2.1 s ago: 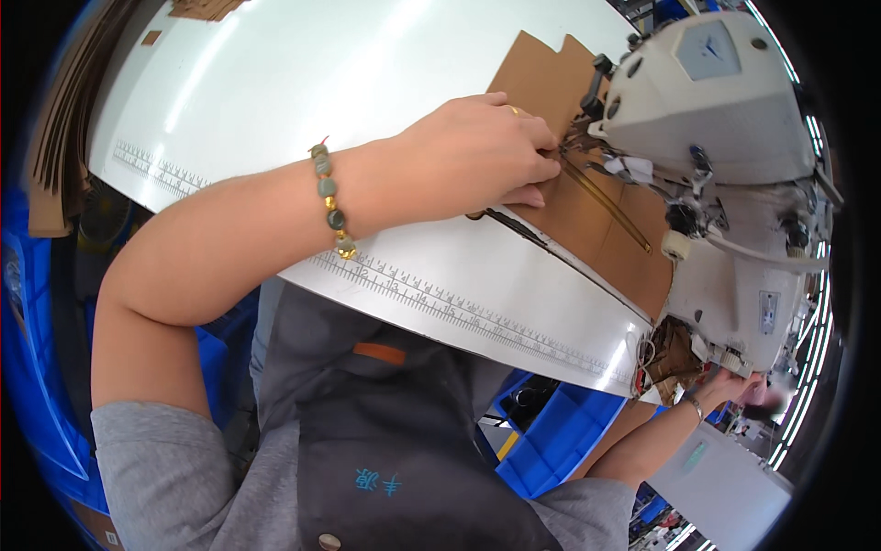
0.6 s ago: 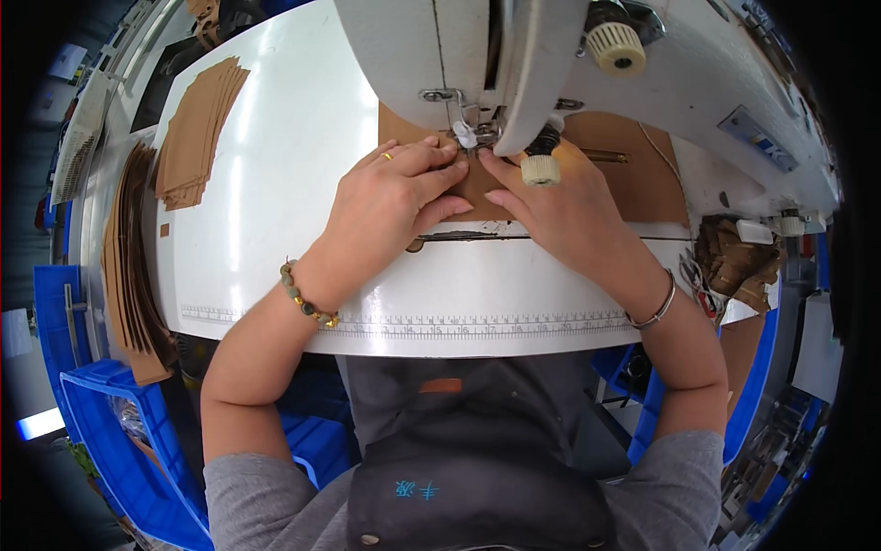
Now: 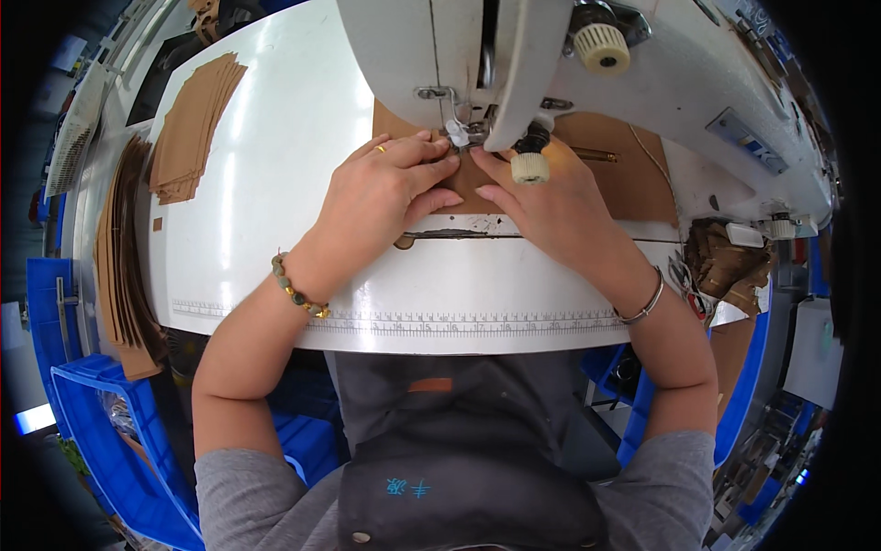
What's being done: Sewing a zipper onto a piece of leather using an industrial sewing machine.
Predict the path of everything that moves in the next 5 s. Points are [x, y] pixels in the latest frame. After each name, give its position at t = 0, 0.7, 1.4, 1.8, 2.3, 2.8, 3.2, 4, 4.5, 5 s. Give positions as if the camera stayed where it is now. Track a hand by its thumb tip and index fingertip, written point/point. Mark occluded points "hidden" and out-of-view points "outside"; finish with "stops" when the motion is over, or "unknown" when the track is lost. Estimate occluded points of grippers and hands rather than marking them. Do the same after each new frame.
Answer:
large brown leather panel with zipper: [544, 168] [544, 167] [495, 270] [507, 270] [508, 274] [510, 269] [509, 275] [507, 262] [506, 254] [505, 248]
left hand: [453, 198]/[450, 161] [447, 193]/[447, 161] [432, 207]/[436, 172] [447, 239]/[445, 174] [449, 249]/[444, 172] [449, 254]/[442, 167] [448, 254]/[445, 167] [448, 249]/[451, 170] [454, 254]/[455, 170] [455, 253]/[456, 168]
right hand: [484, 193]/[498, 173] [484, 194]/[497, 171] [472, 247]/[487, 183] [484, 267]/[484, 180] [463, 263]/[479, 185] [475, 273]/[481, 182] [471, 278]/[484, 187] [471, 262]/[489, 176] [473, 275]/[477, 176] [473, 272]/[477, 170]

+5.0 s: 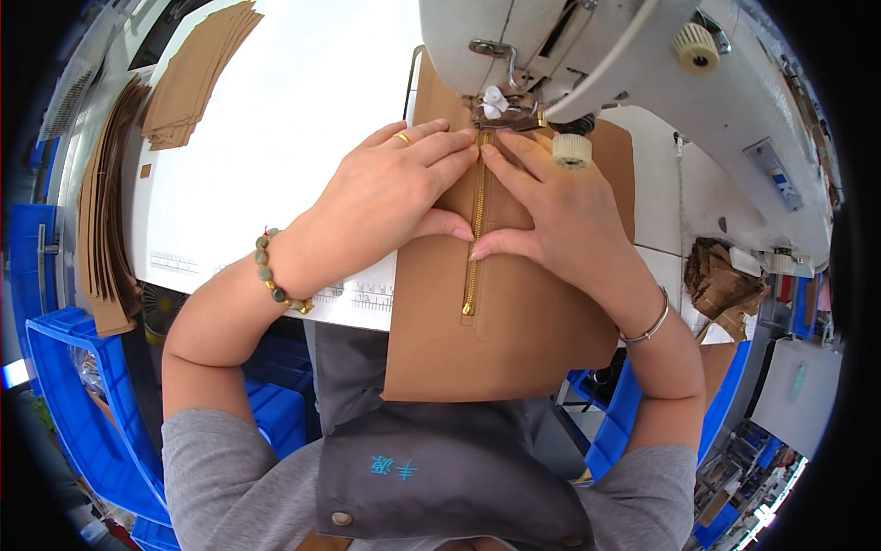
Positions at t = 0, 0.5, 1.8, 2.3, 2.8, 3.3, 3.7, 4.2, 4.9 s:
large brown leather panel with zipper: [512, 234] [509, 236] [519, 248] [567, 211] [562, 218] [553, 229] [543, 237] [513, 243] [514, 241]
left hand: [459, 232]/[472, 143] [458, 226]/[469, 138] [435, 335]/[455, 305] [462, 329]/[460, 312] [453, 336]/[462, 306] [440, 338]/[459, 305] [431, 334]/[453, 306] [440, 362]/[452, 324] [448, 299]/[456, 220]
right hand: [475, 254]/[494, 150] [472, 274]/[491, 179] [577, 348]/[554, 279] [609, 297]/[596, 288] [612, 249]/[601, 239] [623, 144]/[614, 143] [653, 126]/[644, 126] [465, 340]/[468, 294] [467, 354]/[474, 305]

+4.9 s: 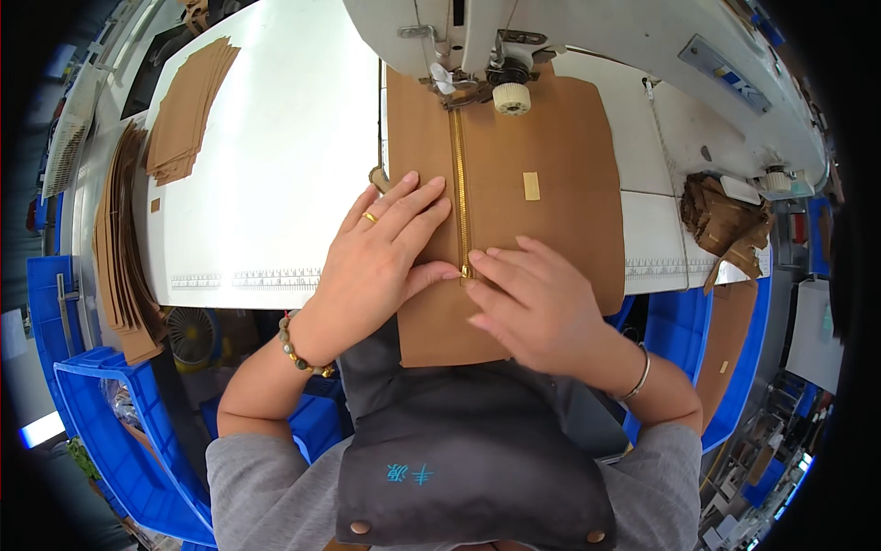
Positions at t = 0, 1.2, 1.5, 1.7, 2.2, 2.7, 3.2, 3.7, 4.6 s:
large brown leather panel with zipper: [501, 207] [498, 197] [497, 174] [495, 158] [493, 151] [495, 153] [497, 156] [495, 139] [489, 123]
left hand: [450, 273]/[443, 197] [451, 271]/[449, 175] [450, 237]/[447, 142] [451, 216]/[444, 123] [450, 204]/[442, 115] [451, 203]/[439, 125] [447, 237]/[444, 158] [449, 219]/[449, 141] [451, 191]/[444, 124]
right hand: [476, 322]/[474, 273] [479, 261]/[470, 182] [474, 228]/[466, 150] [474, 210]/[468, 140] [472, 197]/[467, 136] [472, 198]/[468, 141] [472, 221]/[466, 168] [478, 202]/[470, 153] [476, 181]/[468, 132]

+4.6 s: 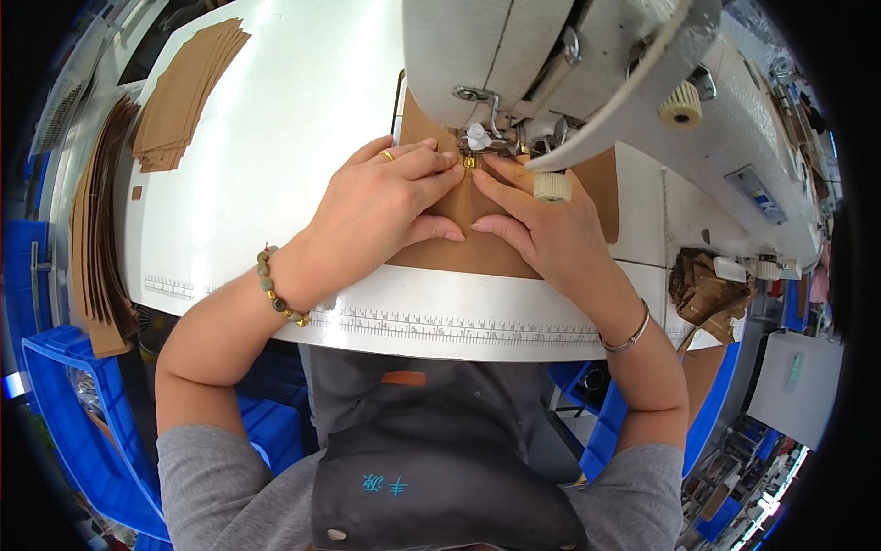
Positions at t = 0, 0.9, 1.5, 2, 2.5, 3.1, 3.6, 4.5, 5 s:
large brown leather panel with zipper: [502, 172] [499, 169] [501, 166] [497, 171] [496, 170] [528, 229] [517, 234] [523, 227] [523, 226]
left hand: [451, 237]/[456, 166] [453, 247]/[462, 180] [457, 230]/[465, 162] [456, 222]/[463, 156] [456, 219]/[461, 156] [447, 231]/[446, 165] [443, 244]/[447, 163] [446, 230]/[442, 154] [447, 225]/[442, 150]
right hand: [478, 229]/[479, 177] [475, 240]/[478, 176] [477, 221]/[480, 163] [473, 218]/[493, 182] [476, 210]/[491, 173] [467, 291]/[472, 249] [472, 237]/[482, 193] [469, 221]/[474, 167] [550, 148]/[554, 145]

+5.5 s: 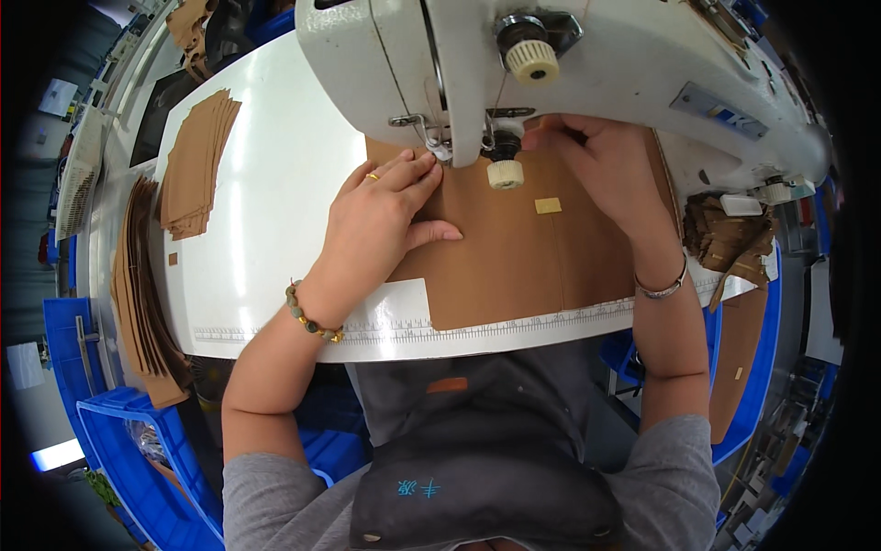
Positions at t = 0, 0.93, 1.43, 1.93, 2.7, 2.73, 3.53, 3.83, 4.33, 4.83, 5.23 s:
large brown leather panel with zipper: [523, 218] [530, 198] [539, 199] [545, 194] [537, 203] [536, 204] [542, 197] [533, 203] [525, 326] [520, 304] [511, 298]
red-handled thread snips: hidden hidden hidden hidden hidden hidden hidden hidden hidden [653, 406] [528, 248]
left hand: [453, 236]/[435, 169] [431, 209]/[439, 168] [452, 204]/[461, 165] [447, 196]/[452, 168] [453, 207]/[456, 179] [453, 207]/[457, 179] [445, 233]/[426, 178] [476, 255]/[468, 190] [466, 403]/[472, 350] [466, 362]/[473, 343] [469, 382]/[472, 339]
right hand: [540, 132]/[538, 133] [407, 285]/[426, 278] [344, 208]/[472, 78] [318, 188]/[462, 75] [320, 181]/[454, 61] [318, 173]/[454, 51] [409, 345]/[416, 323] [592, 317]/[596, 315] [605, 360]/[610, 365] [658, 392]/[648, 398] [538, 251]/[549, 233]

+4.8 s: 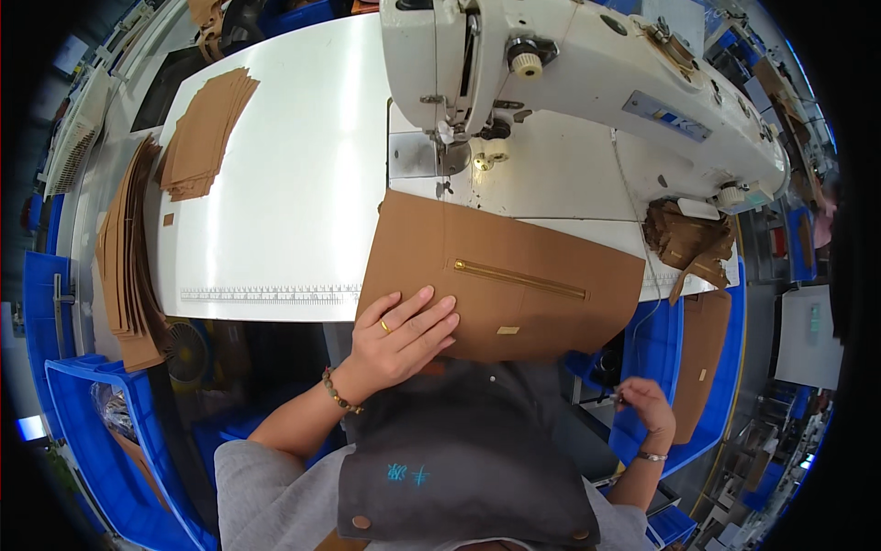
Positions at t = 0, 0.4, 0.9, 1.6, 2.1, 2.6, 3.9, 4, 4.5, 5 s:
large brown leather panel with zipper: [496, 287] [488, 278] [490, 274] [499, 279] [459, 282] [745, 329] [702, 358] stops
red-handled thread snips: [618, 399] [506, 231] [473, 190] [653, 217] [632, 234] stops
brown zipper strip with gold teeth: hidden hidden hidden hidden hidden hidden [728, 281] [650, 306] [446, 294] [456, 291]
left hand: [444, 336]/[453, 316] [448, 350]/[451, 312] [441, 324]/[454, 315] [438, 324]/[451, 314] [389, 320]/[396, 309] [335, 291]/[326, 262] [366, 292]/[374, 269] [377, 294]/[384, 272] [251, 191]/[249, 184] [204, 138]/[205, 142]
right hand: [623, 385]/[614, 392] [515, 235]/[525, 220] [487, 195]/[502, 184] [656, 231]/[663, 198] [444, 259]/[473, 231] [790, 340]/[786, 341] [729, 280]/[740, 271] [659, 290]/[668, 285] [473, 257]/[469, 247] [479, 270]/[473, 252]

